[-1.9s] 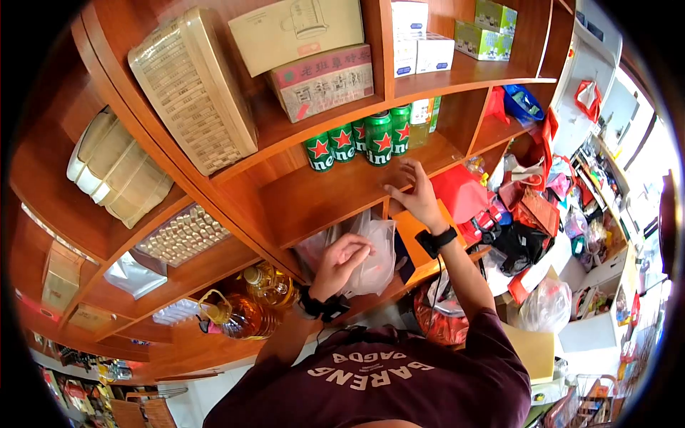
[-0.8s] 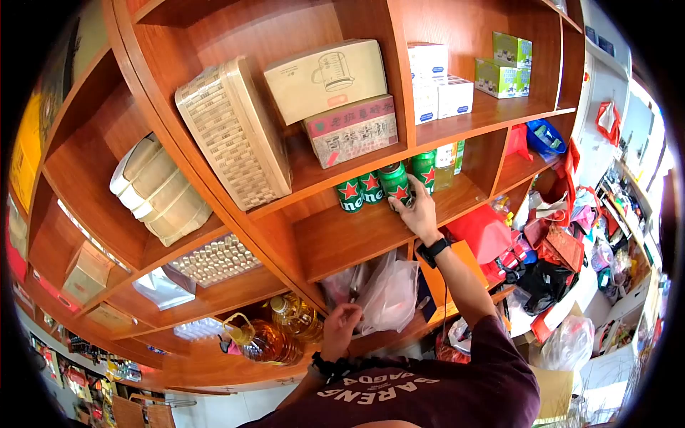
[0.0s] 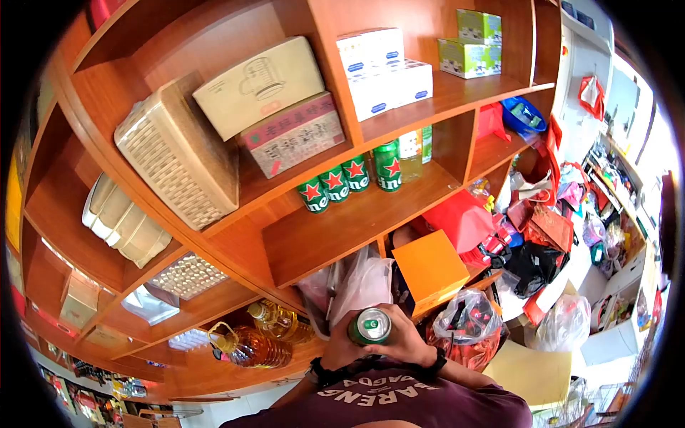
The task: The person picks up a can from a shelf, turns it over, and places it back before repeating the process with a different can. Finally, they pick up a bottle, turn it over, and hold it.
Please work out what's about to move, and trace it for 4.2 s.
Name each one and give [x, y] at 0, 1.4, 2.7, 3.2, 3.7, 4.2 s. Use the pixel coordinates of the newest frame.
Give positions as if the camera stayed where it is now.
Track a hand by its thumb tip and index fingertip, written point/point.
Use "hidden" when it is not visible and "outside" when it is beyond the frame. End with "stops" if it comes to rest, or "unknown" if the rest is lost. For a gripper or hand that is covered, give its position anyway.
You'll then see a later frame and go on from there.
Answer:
green Heineken beer can: [370, 326] [289, 403] outside outside outside [155, 424]
left hand: [378, 343]/[367, 313] [312, 414]/[281, 391] outside outside outside [169, 425]/[164, 424]
right hand: [367, 346]/[372, 309] [288, 423]/[273, 398] outside outside outside outside

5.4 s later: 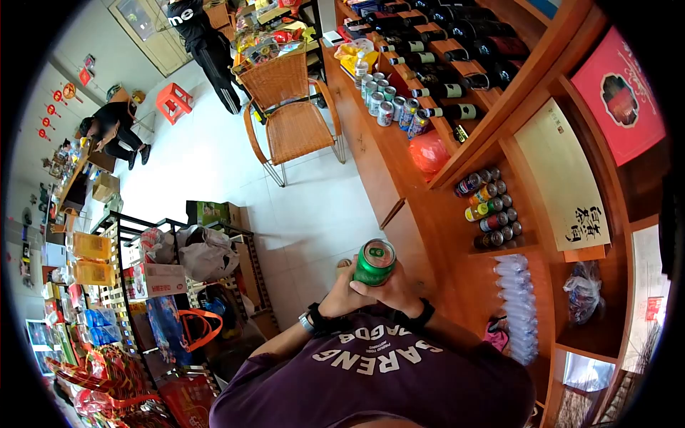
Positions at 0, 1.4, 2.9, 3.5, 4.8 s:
green Heineken beer can: [375, 263] [305, 192] [341, 125] [363, 114] [397, 123]
left hand: [378, 297]/[376, 262] [318, 216]/[316, 197] [336, 134]/[342, 118] [353, 110]/[365, 94] [395, 120]/[407, 108]
right hand: [353, 284]/[363, 251] [286, 195]/[296, 173] [331, 115]/[345, 106] [353, 106]/[371, 104] [394, 123]/[410, 119]

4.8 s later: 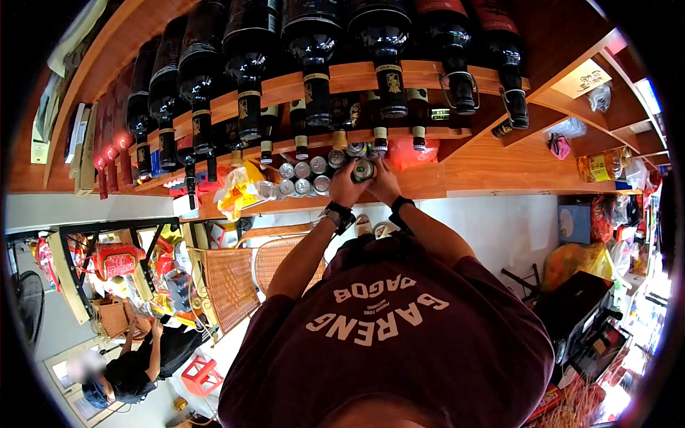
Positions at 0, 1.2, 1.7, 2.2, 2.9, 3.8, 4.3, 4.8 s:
left hand: [372, 178]/[357, 155] [382, 217]/[386, 206] [427, 222]/[432, 219] [507, 239]/[508, 236] [534, 268]/[536, 265] [575, 223]/[574, 223] [581, 227]/[579, 227] [606, 238]/[604, 238]
right hand: [367, 176]/[369, 156] [379, 218]/[376, 207] [427, 227]/[424, 207] [517, 241]/[511, 226] [544, 269]/[540, 255] [577, 228]/[579, 222] [586, 231]/[585, 229] [604, 239]/[605, 235]

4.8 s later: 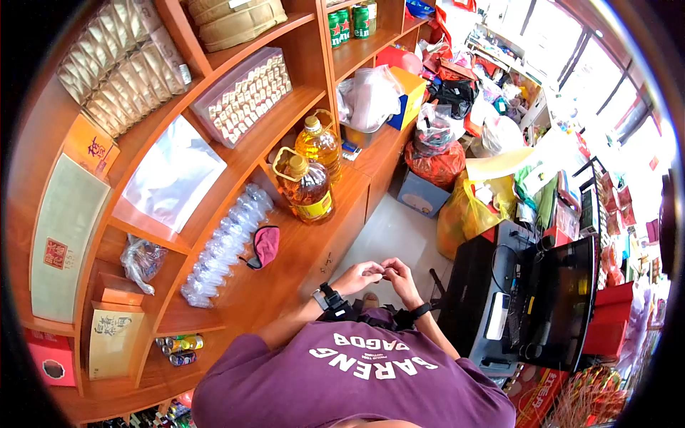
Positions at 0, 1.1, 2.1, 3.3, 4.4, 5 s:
green Heineken beer can: [333, 30] [333, 30] [333, 30] [320, 40] [388, 48] [397, 95]
left hand: [380, 273]/[383, 269] [408, 197]/[410, 198] [386, 144]/[386, 145] [328, 36]/[309, 38] [397, 65]/[376, 57] [411, 123]/[383, 121]
right hand: [386, 267]/[382, 263] [413, 197]/[408, 201] [390, 142]/[385, 141] [405, 78]/[400, 78] [399, 61]/[381, 49] [406, 101]/[384, 96]

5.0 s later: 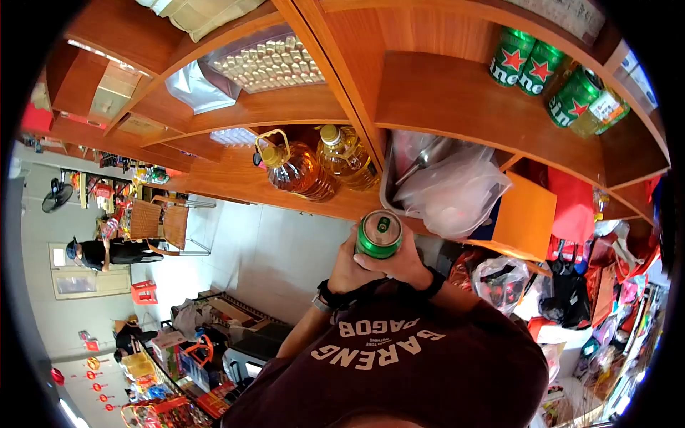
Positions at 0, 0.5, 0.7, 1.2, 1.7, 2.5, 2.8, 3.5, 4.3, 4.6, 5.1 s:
green Heineken beer can: [378, 235] [335, 250] [300, 257] [230, 275] [201, 266] [174, 250] [173, 241] [170, 228] [155, 234] [146, 234] [148, 243]
left hand: [386, 266]/[374, 224] [344, 279]/[339, 245] [312, 283]/[305, 249] [248, 297]/[238, 262] [217, 285]/[208, 258] [190, 257]/[185, 248] [185, 249]/[182, 241] [181, 237]/[180, 228] [166, 242]/[162, 236] [156, 243]/[154, 234] [157, 252]/[155, 242]
right hand: [357, 256]/[366, 216] [312, 266]/[320, 236] [276, 276]/[283, 241] [213, 296]/[209, 273] [194, 281]/[190, 259] [167, 262]/[167, 253] [166, 253]/[167, 245] [159, 238]/[162, 230] [147, 244]/[147, 236] [140, 245]/[141, 236] [141, 253]/[143, 243]

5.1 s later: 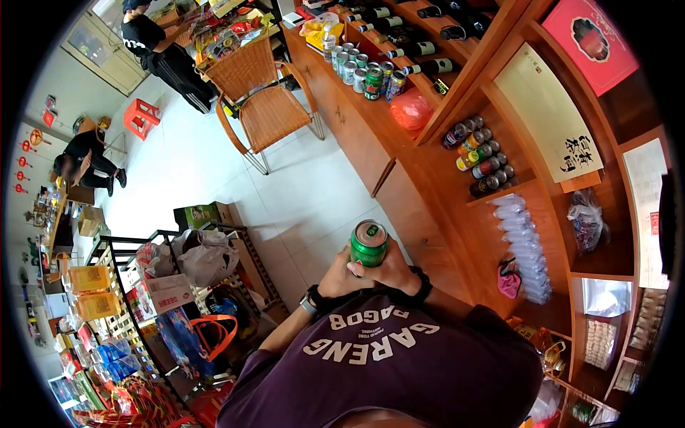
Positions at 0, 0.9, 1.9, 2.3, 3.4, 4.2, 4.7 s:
green Heineken beer can: [368, 245] [333, 212] [354, 119] [371, 110] [384, 88] stops
left hand: [373, 280]/[371, 246] [350, 236]/[345, 214] [350, 133]/[352, 116] [362, 117]/[368, 96] [367, 100]/[374, 75] [361, 93]/[367, 73] [330, 115]/[334, 116]
right hand: [353, 265]/[357, 233] [323, 222]/[325, 196] [354, 106]/[363, 91] [364, 99]/[380, 90] [373, 82]/[390, 76] [380, 101]/[397, 94] [356, 116]/[370, 111]

